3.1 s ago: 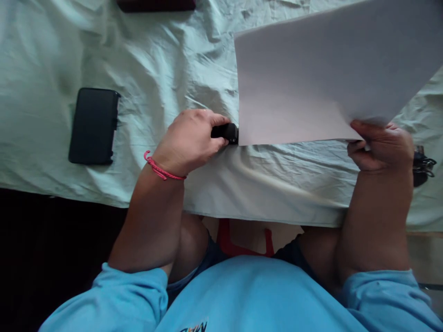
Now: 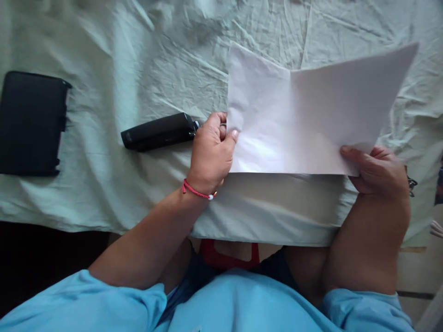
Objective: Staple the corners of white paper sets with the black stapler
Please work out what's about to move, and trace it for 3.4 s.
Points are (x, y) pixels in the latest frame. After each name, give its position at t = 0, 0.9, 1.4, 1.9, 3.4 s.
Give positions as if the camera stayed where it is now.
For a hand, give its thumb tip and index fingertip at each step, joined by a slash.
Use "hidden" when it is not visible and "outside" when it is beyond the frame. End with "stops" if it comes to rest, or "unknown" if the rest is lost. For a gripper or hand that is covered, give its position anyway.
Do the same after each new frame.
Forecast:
right hand: (340, 149)/(345, 144) (350, 141)/(351, 134) (354, 141)/(347, 140) unknown

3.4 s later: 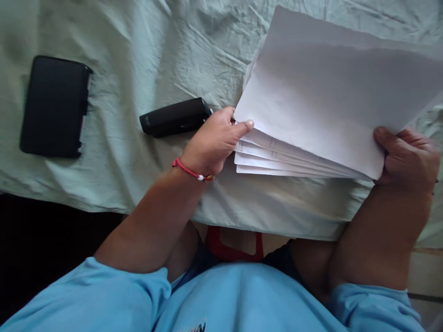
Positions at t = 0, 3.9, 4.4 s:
stack of white paper sheets: (332, 100) (334, 68) (328, 95)
left hand: (254, 120)/(253, 121) (264, 134)/(243, 128) (271, 119)/(259, 127)
right hand: (373, 132)/(378, 128) (341, 148)/(366, 145) (345, 148)/(364, 144)

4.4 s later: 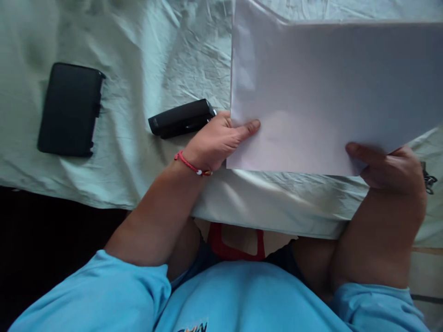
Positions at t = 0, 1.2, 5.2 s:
left hand: (272, 119)/(260, 127) (260, 125)/(265, 127) (220, 113)/(233, 112)
right hand: (344, 147)/(362, 144) (348, 147)/(356, 134) unknown

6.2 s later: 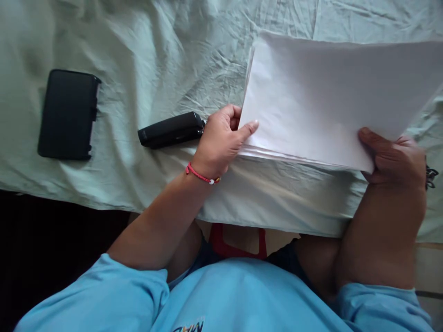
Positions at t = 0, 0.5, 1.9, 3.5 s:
stack of white paper sheets: (331, 101) (334, 96) (334, 94) (336, 90)
right hand: (352, 131)/(367, 130) (358, 130)/(369, 124) (361, 129)/(374, 128) (367, 131)/(379, 125)

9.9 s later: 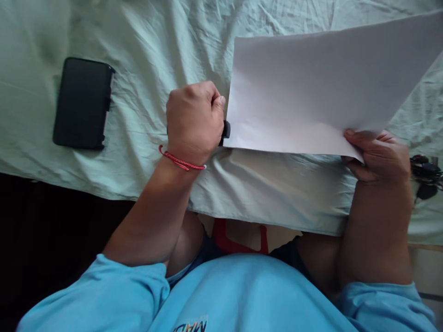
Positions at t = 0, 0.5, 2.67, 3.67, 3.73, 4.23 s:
stack of white paper sheets: (317, 90) (318, 91) (341, 96) (351, 89) stops
black stapler: (213, 133) (200, 127) (187, 121) stops
left hand: (227, 97)/(224, 112) (226, 104)/(229, 111) (265, 111)/(260, 118) (270, 119)/(267, 119) (268, 118)/(265, 120) (261, 116)/(259, 124)
right hand: (337, 133)/(350, 133) (333, 130)/(349, 132) (378, 122)/(383, 119) (387, 120)/(395, 118) stops

